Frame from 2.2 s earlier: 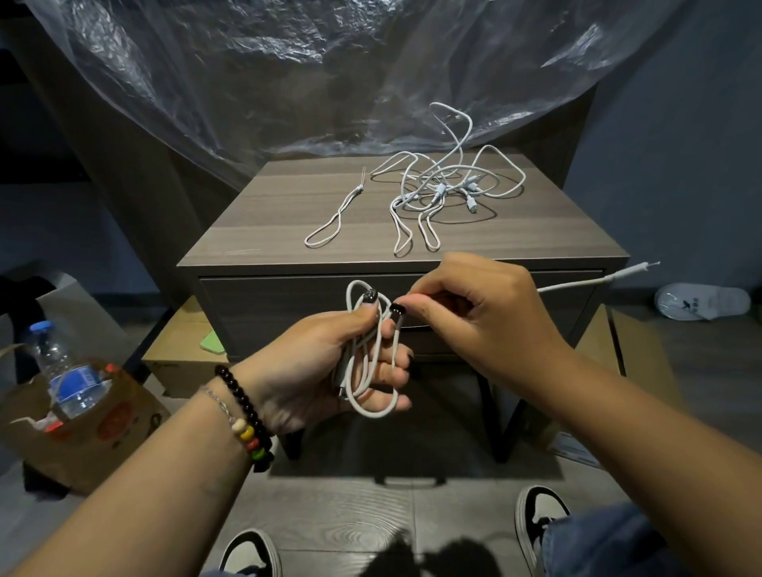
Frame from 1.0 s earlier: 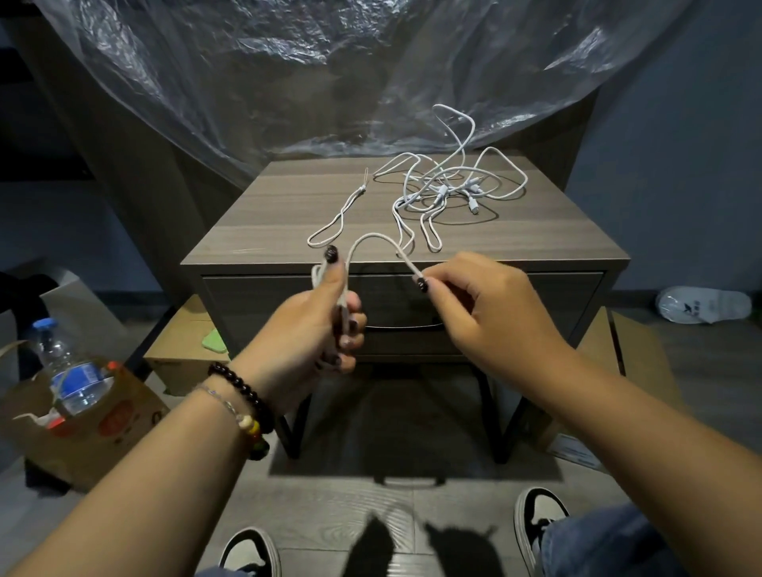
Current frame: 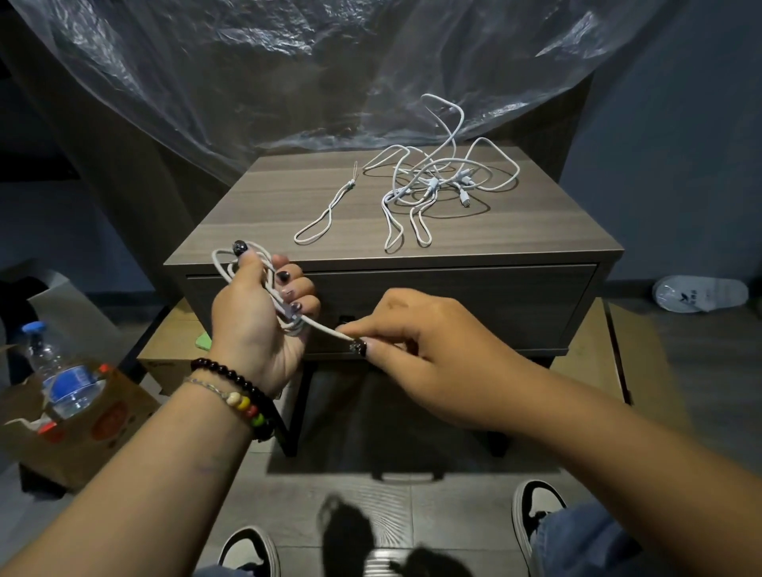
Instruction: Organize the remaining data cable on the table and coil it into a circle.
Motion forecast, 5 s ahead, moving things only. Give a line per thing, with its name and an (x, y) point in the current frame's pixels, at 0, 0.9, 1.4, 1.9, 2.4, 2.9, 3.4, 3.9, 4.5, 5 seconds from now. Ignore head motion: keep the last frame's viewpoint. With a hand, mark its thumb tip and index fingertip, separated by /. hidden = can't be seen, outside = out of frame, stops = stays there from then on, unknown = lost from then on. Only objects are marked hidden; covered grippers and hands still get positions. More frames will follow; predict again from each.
coiled white data cable: (269, 285) (378, 321) (371, 328) (345, 324) (300, 297) (214, 221) (202, 184) (232, 190) (379, 241) (397, 249)
white lanyard strap: (329, 209) (329, 209) (329, 209) (329, 209) (329, 209) (329, 209) (305, 216) (316, 155) (376, 224) (344, 243)
left hand: (255, 243)/(278, 261) (377, 279)/(400, 347) (371, 312)/(412, 335) (316, 255)/(398, 312) (291, 276)/(328, 330) (212, 220)/(229, 258) (203, 189)/(220, 225) (225, 185)/(250, 226) (366, 240)/(384, 292) (389, 233)/(402, 303)
right hand: (359, 340)/(331, 329) (378, 349)/(383, 273) (377, 332)/(371, 291) (348, 291)/(354, 266) (317, 266)/(318, 241) (328, 190)/(325, 173) (309, 201)/(309, 198) (361, 172)/(334, 173) (419, 284)/(401, 284) (395, 285)/(387, 286)

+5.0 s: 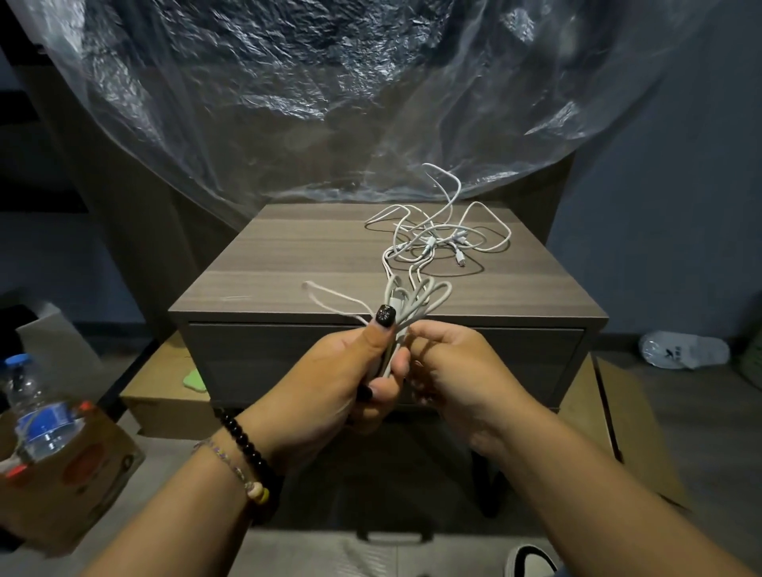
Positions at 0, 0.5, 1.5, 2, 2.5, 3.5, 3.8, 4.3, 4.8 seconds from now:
coiled white data cable: (401, 319) (397, 328) (362, 328) (364, 347) (404, 395) (426, 394) (408, 388) (391, 367) (437, 419)
white lanyard strap: (351, 309) (330, 334) (354, 340) (383, 348) (398, 363) (414, 374) (428, 387) (408, 387) (436, 402)
left hand: (394, 304)/(404, 370) (387, 320)/(416, 370) (349, 309)/(359, 345) (359, 328)/(366, 368) (391, 379)/(382, 414) (416, 376)/(426, 394) (402, 377)/(421, 395) (394, 354)/(419, 335) (437, 417)/(434, 409)
right hand: (395, 346)/(388, 348) (399, 348)/(388, 342) (400, 361)/(380, 357) (411, 370)/(377, 337) (406, 379)/(387, 364) (421, 355)/(404, 345) (434, 371)/(394, 368) (438, 352)/(405, 326) (426, 367)/(412, 357)

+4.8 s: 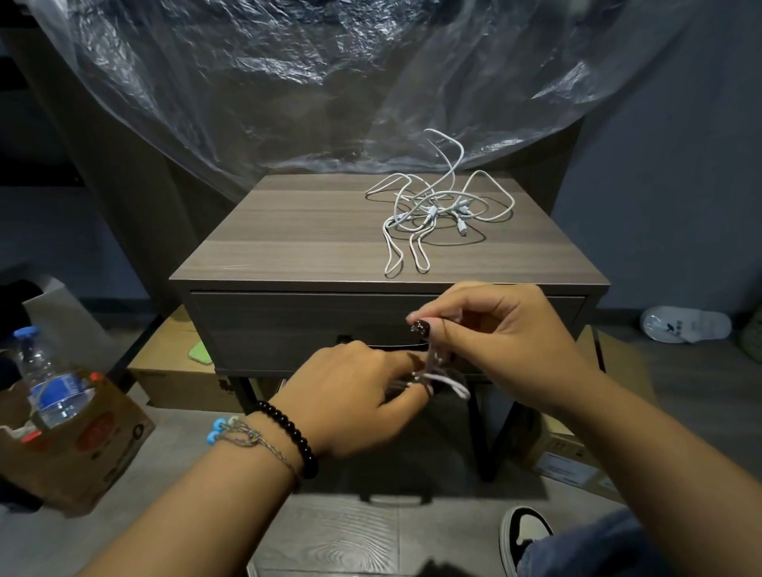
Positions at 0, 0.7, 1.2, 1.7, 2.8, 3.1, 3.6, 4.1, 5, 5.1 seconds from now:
coiled white data cable: (435, 381) (475, 365) (453, 351) (426, 333) (353, 269) (385, 296) (403, 289) (399, 284) (460, 324) (466, 361)
white lanyard strap: (433, 363) (459, 349) (439, 355) (416, 335) (370, 308) (392, 304) (403, 306) (392, 296) (422, 331) (433, 354)
left hand: (435, 378)/(432, 372) (447, 395)/(458, 334) (447, 383)/(446, 322) (440, 355)/(430, 298) (364, 273)/(364, 299) (378, 281)/(395, 306) (391, 310)/(413, 316) (389, 306)/(411, 299) (430, 345)/(454, 336) (434, 363)/(454, 342)
right hand: (424, 329)/(410, 319) (452, 308)/(446, 306) (411, 345)/(408, 354) (420, 352)/(423, 354) (397, 324)/(389, 344) (427, 313)/(421, 334) (428, 323)/(421, 332) (432, 318)/(424, 338) (474, 356)/(455, 367) (479, 373)/(465, 380)

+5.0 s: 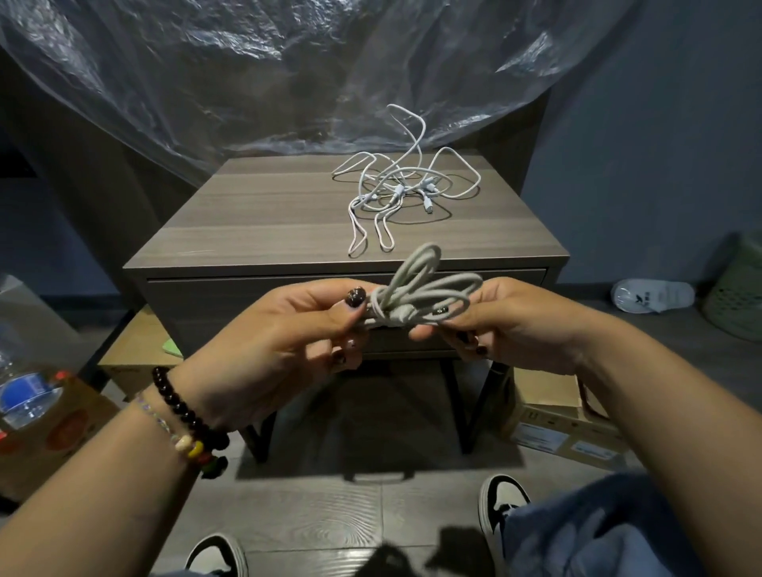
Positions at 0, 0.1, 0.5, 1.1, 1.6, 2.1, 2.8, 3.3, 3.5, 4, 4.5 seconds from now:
coiled white data cable: (411, 297) (416, 333) (420, 440) (354, 406) (341, 310) (339, 260) (405, 321) (393, 390) (384, 385) (353, 302) (355, 265)
white lanyard strap: (377, 307) (389, 329) (411, 426) (361, 370) (350, 305) (333, 291) (372, 314) (389, 363) (383, 349) (364, 299) (352, 274)
left hand: (381, 319)/(406, 310) (383, 336)/(406, 315) (403, 420)/(407, 414) (348, 388)/(341, 394) (325, 308)/(321, 319) (304, 273)/(313, 268) (367, 285)/(377, 302) (382, 375)/(381, 370) (380, 375)/(378, 372) (346, 292)/(349, 285) (332, 277)/(337, 264)
right hand: (431, 329)/(414, 342) (437, 346)/(427, 355) (424, 395)/(413, 400) (389, 332)/(374, 332) (390, 297)/(380, 293) (376, 337)/(364, 315) (403, 325)/(396, 320) (408, 328)/(398, 319) (392, 326)/(394, 298) (391, 302)/(389, 294) (389, 298)/(381, 284)

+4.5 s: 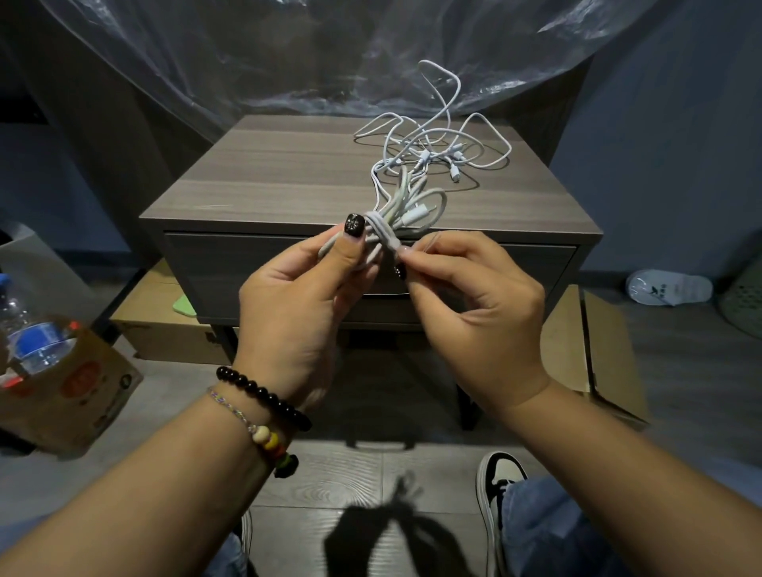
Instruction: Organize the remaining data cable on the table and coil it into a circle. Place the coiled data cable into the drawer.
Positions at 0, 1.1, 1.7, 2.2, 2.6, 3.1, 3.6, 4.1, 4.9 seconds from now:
coiled white data cable: (387, 222) (428, 352) (376, 305) (394, 297) (428, 285) (438, 267) (419, 275) (384, 306) (294, 312)
white lanyard strap: (382, 232) (416, 349) (373, 303) (401, 300) (433, 291) (443, 274) (425, 280) (391, 311) hidden
wooden drawer with black handle: (379, 285) (379, 285) (379, 285) (379, 285) (374, 285) (380, 305) (368, 360) (321, 402) (316, 426)
left hand: (362, 233)/(367, 221) (401, 337)/(398, 333) (374, 292)/(371, 285) (356, 266)/(366, 261) (363, 333)/(373, 280) (375, 314)/(362, 226) (336, 327)/(328, 313) (280, 354)/(257, 249) (206, 344)/(174, 287)
right hand: (418, 261)/(411, 246) (447, 329)/(440, 329) (396, 326)/(384, 302) (405, 316)/(415, 299) (432, 304)/(447, 292) (445, 287)/(457, 277) (427, 298)/(436, 288) (399, 327)/(407, 323) (280, 298)/(298, 297)

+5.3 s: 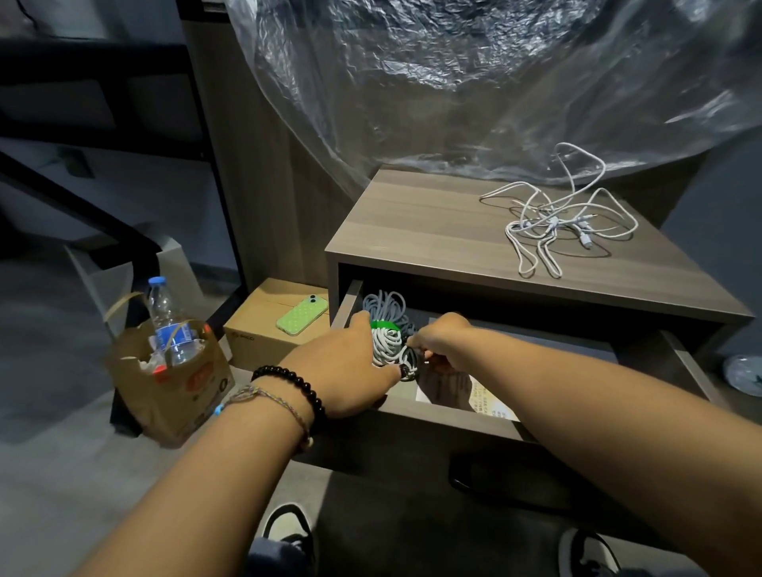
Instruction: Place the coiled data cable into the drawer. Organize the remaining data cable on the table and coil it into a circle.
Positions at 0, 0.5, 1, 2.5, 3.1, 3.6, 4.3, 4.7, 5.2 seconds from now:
wooden drawer with black handle: (500, 450) (513, 455) (536, 440) (538, 328) (550, 314) stops
tangled white cables: (560, 217) (560, 217) (560, 217) (560, 217) (565, 214) (584, 155) (560, 176) (526, 201) (513, 179)
left hand: (401, 359)/(375, 307) (409, 340)/(406, 308) (486, 385)/(473, 345) (497, 279)/(479, 243) (581, 182)/(573, 185) outside/(620, 21) (508, 68)/(511, 84) (445, 158)/(462, 164) (419, 158)/(436, 167)
right hand: (403, 341)/(418, 349) (420, 337)/(440, 344) (522, 360)/(520, 373) (555, 302)/(581, 271) (625, 263)/(654, 204) (604, 214)/(678, 157) (625, 133)/(618, 145) (619, 67)/(601, 72) (633, 27)/(627, 45)

